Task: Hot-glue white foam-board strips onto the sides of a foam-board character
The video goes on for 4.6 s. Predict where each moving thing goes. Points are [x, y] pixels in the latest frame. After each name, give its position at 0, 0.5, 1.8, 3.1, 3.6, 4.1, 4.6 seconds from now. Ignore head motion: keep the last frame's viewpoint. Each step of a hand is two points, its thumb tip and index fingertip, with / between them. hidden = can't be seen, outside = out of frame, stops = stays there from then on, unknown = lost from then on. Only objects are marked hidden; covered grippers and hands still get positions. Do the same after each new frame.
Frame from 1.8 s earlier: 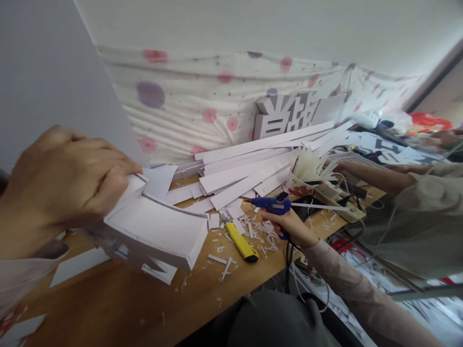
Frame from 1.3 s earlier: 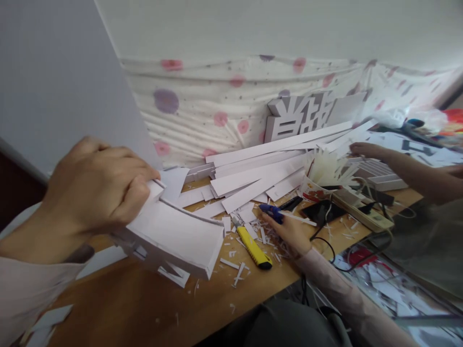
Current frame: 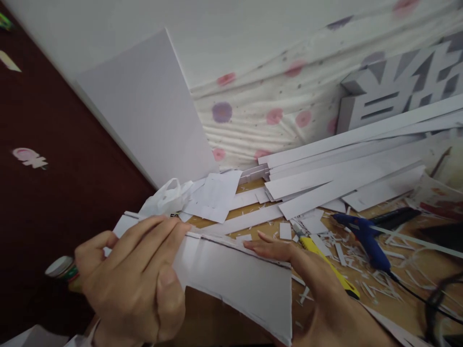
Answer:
white foam-board character: [195, 265] [203, 261] [206, 276] [215, 278] stops
left hand: [168, 265]/[189, 226] [195, 265]/[195, 221] [200, 274]/[217, 247] [206, 276]/[233, 257] [203, 279]/[237, 256] [202, 280]/[235, 260] [204, 275]/[236, 256]
right hand: [273, 322]/[260, 251] [267, 318]/[262, 246] [267, 326]/[253, 250] [270, 316]/[262, 252] [270, 310]/[263, 250] stops

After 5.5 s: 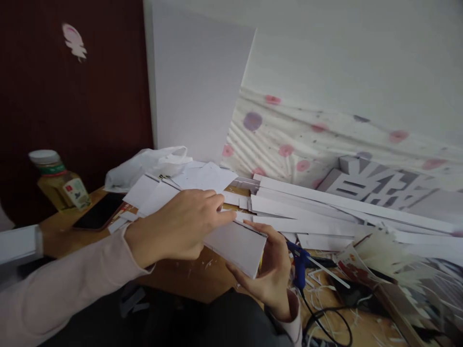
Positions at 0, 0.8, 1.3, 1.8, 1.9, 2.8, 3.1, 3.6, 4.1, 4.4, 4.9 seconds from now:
white foam-board character: [199, 227] [210, 220] [210, 227] [217, 215] [214, 215] [210, 238] [199, 237] [209, 228] [224, 223] [220, 219] [220, 219]
left hand: [198, 226]/[221, 224] [210, 233]/[230, 214] [205, 241]/[229, 215] [211, 226]/[232, 207] [209, 223]/[232, 206] [199, 232]/[231, 215] [193, 231]/[227, 220] unknown
right hand: [230, 262]/[254, 228] [241, 252]/[254, 225] [241, 262]/[248, 227] [247, 246]/[260, 214] [243, 244]/[257, 214] [236, 286]/[254, 249] [229, 277]/[237, 245] [240, 266]/[262, 232] [251, 263]/[274, 232] [251, 262]/[273, 231] [249, 259]/[267, 224]

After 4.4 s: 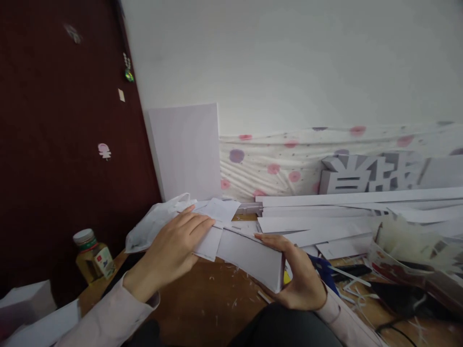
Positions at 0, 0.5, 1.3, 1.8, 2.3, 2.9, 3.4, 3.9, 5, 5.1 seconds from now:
white foam-board character: [222, 245] [224, 245] [214, 260] [213, 259] [215, 247] [224, 247] [214, 246] [218, 242] [220, 240] [221, 244]
left hand: [190, 243]/[216, 224] [210, 248]/[223, 234] [217, 268]/[222, 256] [219, 270]/[223, 252] [222, 257]/[232, 245] [229, 253]/[239, 238] [246, 245]/[247, 219] [247, 234]/[248, 215] [248, 234]/[250, 214] [250, 238]/[253, 214]
right hand: [259, 278]/[261, 242] [256, 275]/[258, 238] [241, 287]/[241, 242] [241, 286]/[242, 242] [242, 275]/[252, 237] [241, 264]/[254, 227] [260, 247]/[270, 228] [240, 262]/[243, 256] [306, 224]/[308, 214] [303, 222]/[303, 217]

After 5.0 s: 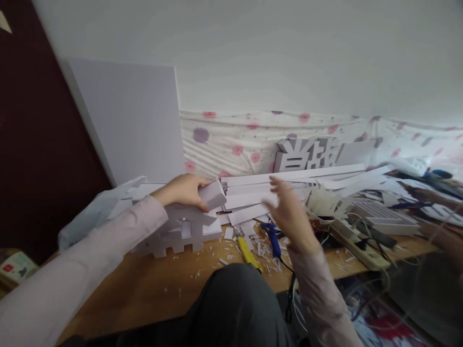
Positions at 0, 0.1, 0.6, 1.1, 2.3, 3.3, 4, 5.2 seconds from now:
white foam-board character: [179, 222] [181, 226] [178, 220] [171, 221] [161, 239] [163, 246] [167, 236] [165, 240]
left hand: [208, 212]/[212, 193] [210, 215]/[214, 193] [209, 221]/[214, 196] [214, 233]/[217, 210] [208, 241]/[218, 217] [206, 243]/[219, 220] [212, 239]/[224, 218] [206, 248]/[221, 219]
right hand: [259, 197]/[261, 188] [256, 195]/[257, 191] [230, 184]/[217, 189] [236, 204]/[220, 199] [221, 217]/[223, 207] [222, 221]/[224, 209] [226, 220]/[228, 210] [242, 222]/[227, 213]

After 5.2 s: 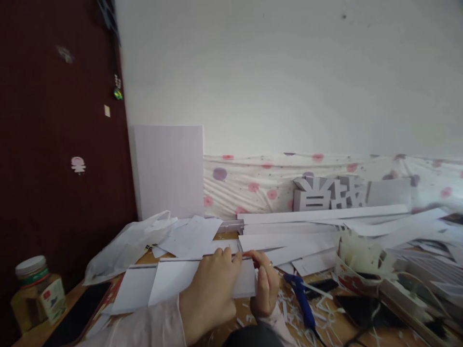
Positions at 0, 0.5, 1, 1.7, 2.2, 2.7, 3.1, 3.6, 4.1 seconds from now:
left hand: [224, 297]/[239, 264] [225, 293]/[240, 264] [228, 293]/[241, 267] stops
right hand: [261, 269]/[245, 258] [256, 267]/[245, 256] [259, 264]/[247, 256] [261, 262]/[249, 256] [262, 264]/[249, 257] [263, 267]/[258, 247] [264, 267]/[259, 247] [263, 267]/[254, 251] [263, 266]/[250, 258]

